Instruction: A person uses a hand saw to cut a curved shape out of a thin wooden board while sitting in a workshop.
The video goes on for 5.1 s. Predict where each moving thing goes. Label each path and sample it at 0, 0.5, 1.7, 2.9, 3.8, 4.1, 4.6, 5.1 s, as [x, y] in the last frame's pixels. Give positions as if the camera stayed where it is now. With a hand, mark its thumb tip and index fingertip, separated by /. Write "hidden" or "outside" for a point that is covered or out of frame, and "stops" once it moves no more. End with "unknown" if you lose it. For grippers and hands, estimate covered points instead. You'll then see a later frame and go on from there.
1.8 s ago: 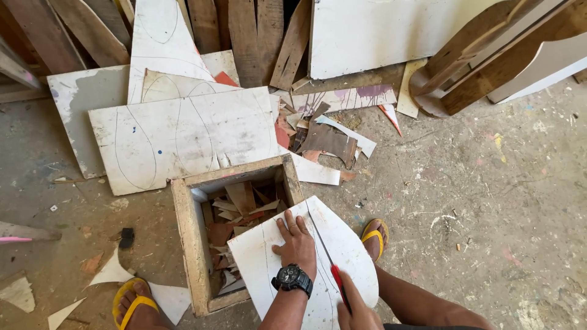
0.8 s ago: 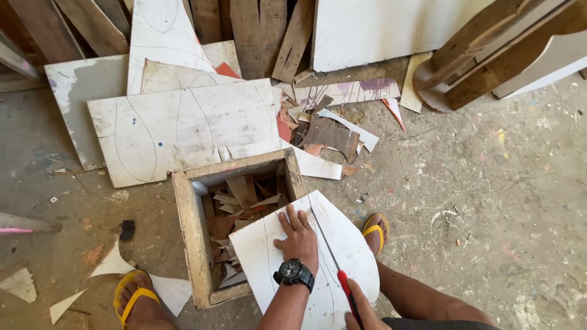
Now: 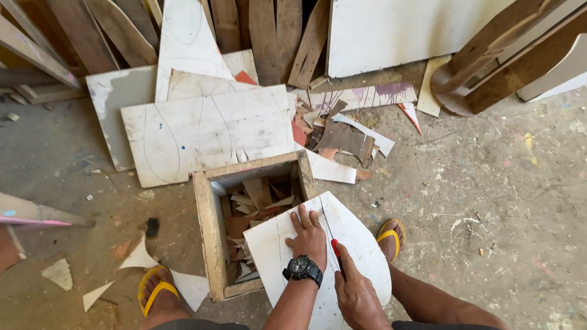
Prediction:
red-handled hand saw: [334, 243] [336, 242] [338, 238] [334, 234] [360, 281] [335, 239] [335, 235] [362, 290]
left hand: [304, 243]/[310, 211] [318, 258]/[310, 210] [307, 251]/[308, 212] [310, 235]/[313, 211] [305, 241]/[312, 211] [309, 236]/[311, 212] [310, 238]/[311, 212] [306, 242]/[312, 211]
right hand: [338, 271]/[339, 240] [339, 271]/[338, 239] [342, 269]/[340, 237] [340, 259]/[340, 233] [363, 309]/[363, 277] [341, 266]/[341, 238] [341, 259]/[340, 239] [348, 325]/[368, 294]

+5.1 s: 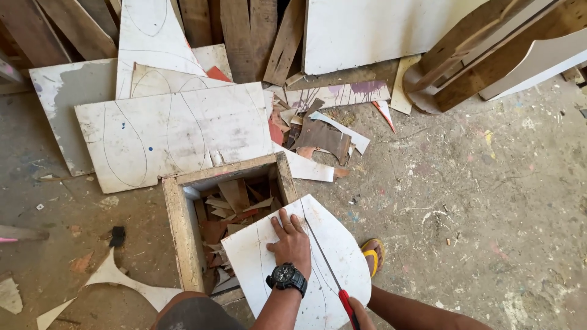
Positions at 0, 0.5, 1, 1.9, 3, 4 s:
red-handled hand saw: [342, 292] [319, 242] [344, 294] [320, 251] [334, 283] [325, 260]
right hand: [330, 329]/[349, 296] [323, 271]/[325, 242] [335, 324]/[349, 296] [327, 279]/[323, 250] [341, 322]/[343, 287] [332, 291]/[332, 259]

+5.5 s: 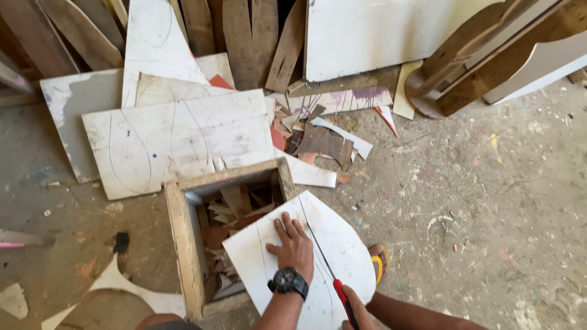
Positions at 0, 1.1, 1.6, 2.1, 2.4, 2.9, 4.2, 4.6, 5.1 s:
red-handled hand saw: [337, 283] [315, 243] [335, 280] [316, 241] [317, 241] [338, 288] [317, 246] [319, 248] [349, 306]
left hand: [289, 249]/[294, 221] [289, 248]/[292, 220] [300, 260]/[294, 217] [303, 260]/[293, 218] [292, 248]/[294, 219] [294, 254]/[293, 218] [303, 261]/[293, 217] [293, 243]/[294, 216] [292, 249]/[295, 214]
right hand: [344, 321]/[346, 286] [321, 268]/[319, 242] [345, 318]/[344, 283] [320, 267]/[320, 240] [321, 267]/[321, 241] [338, 321]/[339, 292] [322, 275]/[322, 246] [322, 280]/[324, 248] [343, 329]/[352, 303]

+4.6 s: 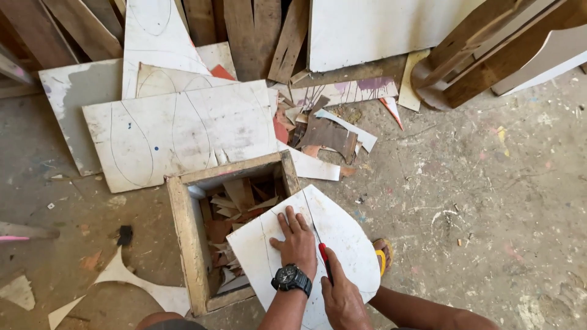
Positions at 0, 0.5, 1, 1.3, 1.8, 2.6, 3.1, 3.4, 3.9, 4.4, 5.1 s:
red-handled hand saw: [322, 247] [352, 302] [323, 252] [325, 262] [353, 303] [344, 297] [325, 256] [345, 290] [327, 253] [346, 293] [326, 255]
left hand: [296, 241]/[297, 214] [295, 247]/[297, 212] [296, 245]/[296, 214] [295, 241]/[296, 215] [295, 244]/[298, 212] [304, 257]/[298, 215] [311, 260]/[296, 213] [305, 254]/[298, 211] [295, 241]/[297, 212] [307, 254]/[300, 214] [306, 256]/[305, 226]
right hand: [325, 278]/[327, 246] [347, 326]/[356, 299] [328, 283]/[329, 251] [329, 298]/[333, 264] outside/[356, 302] outside/[352, 300] [329, 285]/[328, 254] [354, 328]/[355, 294] [333, 283]/[330, 251] outside/[353, 295] [332, 284]/[329, 252]

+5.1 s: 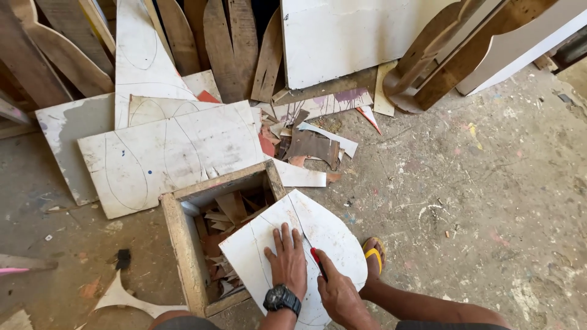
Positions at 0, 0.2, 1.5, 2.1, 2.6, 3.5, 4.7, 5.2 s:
red-handled hand saw: [314, 251] [314, 250] [339, 290] [316, 256] [314, 254] [318, 262] [322, 266] [323, 265]
white board with one rounded edge: [294, 258] [296, 259] [295, 256] [296, 260] [294, 256] [293, 251] [292, 250] [291, 246]
left hand: [297, 257]/[294, 229] [311, 280]/[300, 243] [312, 285]/[299, 239] [306, 281]/[300, 242] [308, 278]/[296, 238] [290, 264]/[299, 235] [291, 254]/[296, 232] [285, 262]/[298, 232]
right hand: [321, 277]/[317, 249] [321, 275]/[319, 246] [356, 328]/[351, 292] [321, 281]/[320, 254] [320, 281]/[319, 254] [321, 293]/[324, 262] [328, 298]/[330, 268] [335, 298]/[334, 267]

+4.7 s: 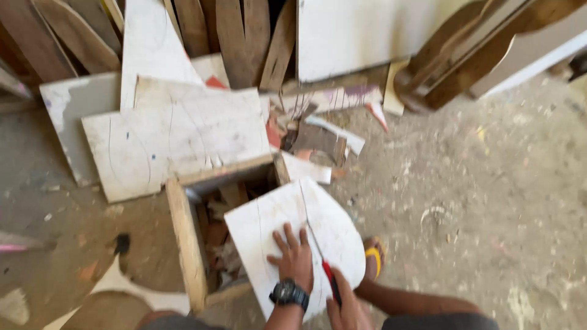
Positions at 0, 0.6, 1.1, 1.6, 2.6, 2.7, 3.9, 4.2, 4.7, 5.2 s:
red-handled hand saw: [325, 265] [327, 263] [317, 249] [318, 248] [344, 285] [339, 276] [318, 251] [343, 291] [320, 254] hidden
left hand: [294, 251]/[301, 228] [288, 258]/[302, 229] [290, 258]/[302, 229] [291, 258]/[302, 230] [290, 261]/[305, 229] [291, 260]/[305, 229] [292, 257]/[302, 231] [287, 264]/[303, 231] [291, 261]/[304, 231] [290, 260]/[304, 230]
right hand: [329, 297]/[333, 267] [337, 297]/[337, 267] [319, 275]/[321, 247] [324, 274]/[325, 248] [354, 321]/[355, 288] [345, 304]/[346, 275] [322, 273]/[324, 248] [350, 325]/[351, 289] [326, 279]/[325, 252] unknown

